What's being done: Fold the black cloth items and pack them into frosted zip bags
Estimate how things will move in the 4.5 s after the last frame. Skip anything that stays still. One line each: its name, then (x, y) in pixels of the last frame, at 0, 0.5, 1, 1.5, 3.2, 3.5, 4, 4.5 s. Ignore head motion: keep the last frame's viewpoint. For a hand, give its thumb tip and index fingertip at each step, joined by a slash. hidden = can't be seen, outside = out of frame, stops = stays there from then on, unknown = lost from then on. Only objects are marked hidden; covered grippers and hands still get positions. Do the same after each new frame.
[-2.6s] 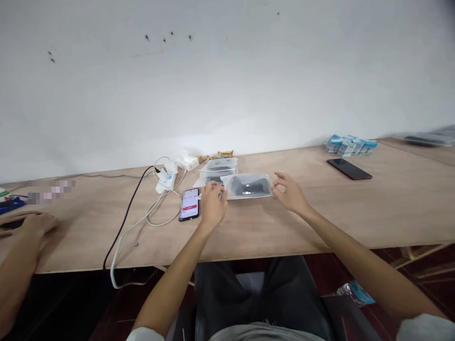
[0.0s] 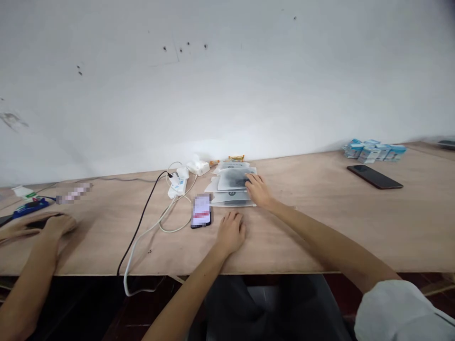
frosted zip bag: (234, 178) (281, 204) (297, 208) (310, 207) (313, 215) (312, 218) (253, 203) (238, 204)
black cloth item: (236, 179) (284, 205) (296, 210) hidden (314, 214) (309, 215) (300, 204) (302, 209)
left hand: (243, 224)/(246, 219) (268, 225)/(277, 211) (271, 203)/(273, 205) (307, 203)/(309, 202) (291, 206)/(287, 214) (277, 195)/(280, 204) (229, 179)/(232, 185) (241, 201)/(236, 193)
right hand: (249, 188)/(244, 188) (297, 212)/(293, 214) (316, 204)/(313, 206) (309, 201)/(306, 206) (308, 211)/(307, 205) (309, 211)/(303, 203) (303, 201)/(297, 197) (306, 205)/(324, 213)

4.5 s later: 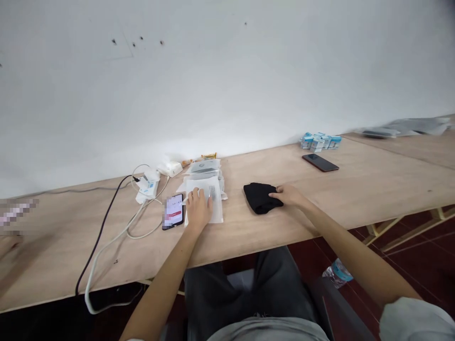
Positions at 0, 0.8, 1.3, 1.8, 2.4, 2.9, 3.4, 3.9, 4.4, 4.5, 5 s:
black cloth item: (262, 197) (261, 197) (265, 195) (263, 195) (270, 216) (270, 216) (266, 196) (266, 198) stops
left hand: (210, 197)/(205, 191) (257, 211)/(249, 200) (232, 193)/(227, 186) (236, 188)/(235, 187) (233, 199)/(232, 198) (229, 199)/(232, 195) (238, 181)/(238, 176) (256, 221)/(248, 225) (258, 226)/(253, 211) (258, 226)/(253, 211) (239, 230)/(244, 225)
right hand: (268, 194)/(281, 199) (269, 198)/(272, 196) (288, 189)/(284, 184) (274, 183)/(272, 182) (286, 191)/(286, 192) (283, 190)/(283, 190) (280, 176)/(279, 175) (282, 202)/(282, 205) (280, 204)/(277, 198) (280, 205)/(276, 199) (295, 220)/(290, 214)

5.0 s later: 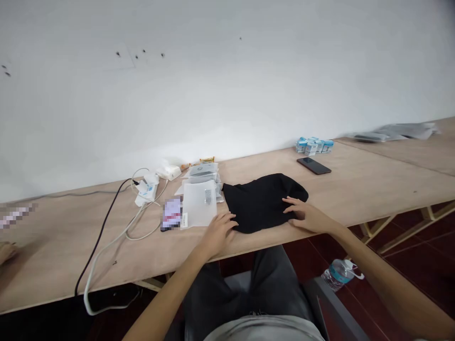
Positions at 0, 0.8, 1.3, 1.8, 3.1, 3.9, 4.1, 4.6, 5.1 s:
black cloth item: (263, 202) (262, 198) (262, 198) (265, 202) (262, 200) (271, 200) (271, 200) (275, 197) (274, 197)
left hand: (235, 230)/(240, 226) (231, 207)/(229, 206) (233, 222)/(233, 217) (233, 222)/(236, 223) (235, 206)/(230, 204) (249, 213)/(236, 208) (245, 206)/(236, 211) (236, 201)/(236, 212) (239, 207)/(235, 213)
right hand: (288, 221)/(284, 215) (272, 193)/(275, 195) (284, 211)/(278, 203) (291, 209)/(284, 208) (284, 191)/(280, 182) (279, 199)/(271, 195) (278, 198)/(269, 194) (248, 210)/(244, 210) (251, 196)/(250, 195)

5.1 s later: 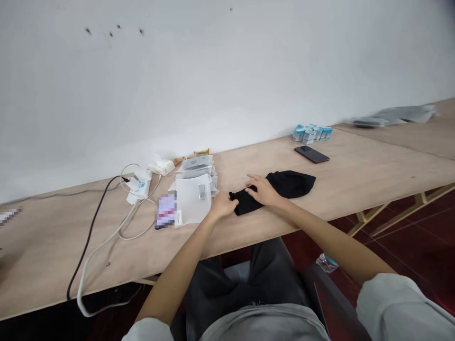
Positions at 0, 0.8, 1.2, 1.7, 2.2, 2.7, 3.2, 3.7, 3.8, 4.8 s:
frosted zip bag: (193, 199) (193, 199) (193, 199) (193, 199) (191, 199) (190, 199) (187, 201) (235, 190) (237, 189) (243, 189)
black cloth item: (272, 189) (261, 193) (262, 192) (249, 201) (249, 201) (240, 206) (246, 195) (282, 189) (286, 189) (289, 190)
left hand: (236, 201)/(232, 207) (244, 203)/(244, 197) (241, 199)/(234, 206) (243, 194)/(240, 193) (223, 206)/(224, 200) (207, 206)/(208, 203) (206, 209)/(205, 210) (222, 201)/(224, 201) (224, 199)/(226, 199) (229, 196)/(231, 196)
right hand: (248, 189)/(246, 187) (253, 193)/(248, 188) (252, 201)/(248, 194) (281, 187)/(278, 183) (251, 202)/(244, 200) (236, 218)/(232, 202) (238, 202)/(238, 191) (273, 194)/(270, 183) (269, 196)/(264, 187) (240, 203)/(238, 195)

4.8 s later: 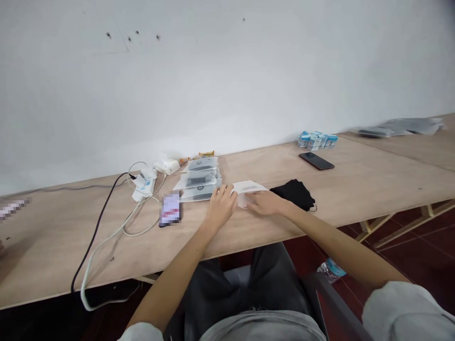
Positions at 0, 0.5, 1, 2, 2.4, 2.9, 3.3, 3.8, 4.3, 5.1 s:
frosted zip bag: (248, 191) (245, 188) (246, 187) (244, 188) (240, 188) (226, 184) (224, 184) (219, 183) (210, 185) (209, 183)
black cloth item: (294, 195) (288, 195) (285, 192) (254, 205) (252, 203) (245, 202) (242, 200) (238, 201) (229, 207) (226, 204)
left hand: (234, 198)/(236, 198) (232, 194)/(235, 193) (232, 192)/(234, 193) (236, 194)/(236, 197) (225, 194)/(227, 194) (226, 195)/(227, 196) (228, 197)/(229, 201) (230, 202)/(234, 203) (222, 205)/(231, 202) (219, 203)/(225, 200)
right hand: (244, 205)/(243, 198) (292, 213)/(282, 189) (289, 202)/(277, 191) (264, 209)/(250, 196) (261, 211)/(250, 194) (257, 209)/(241, 195) (254, 208)/(238, 192) (241, 202)/(229, 194) (221, 202)/(216, 202) (222, 199)/(215, 198)

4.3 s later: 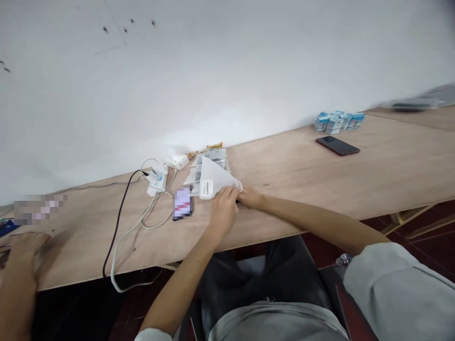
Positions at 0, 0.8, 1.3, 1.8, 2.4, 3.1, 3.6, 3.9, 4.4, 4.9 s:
frosted zip bag: (217, 178) (216, 175) (229, 180) (223, 188) (231, 187) (229, 191) (239, 189) (241, 196) (247, 197) (251, 198)
black cloth item: (238, 199) (235, 197) (234, 198) (224, 194) (228, 194) (233, 194) (245, 195) (244, 195) (251, 198) (255, 200)
left hand: (231, 198)/(240, 194) (228, 196)/(234, 192) (221, 204)/(226, 200) (226, 212)/(234, 210) (229, 214)/(235, 212) (226, 219)/(229, 210) (222, 199)/(229, 198) (215, 192)/(220, 193) (218, 189)/(223, 191) (223, 192)/(225, 192)
right hand: (231, 194)/(225, 194) (231, 191)/(224, 191) (237, 194)/(223, 191) (222, 193)/(215, 192) (228, 194)/(219, 185) (249, 210)/(246, 210) (253, 200)/(248, 195) (256, 204)/(253, 198) (260, 186)/(259, 184) (254, 185)/(254, 190)

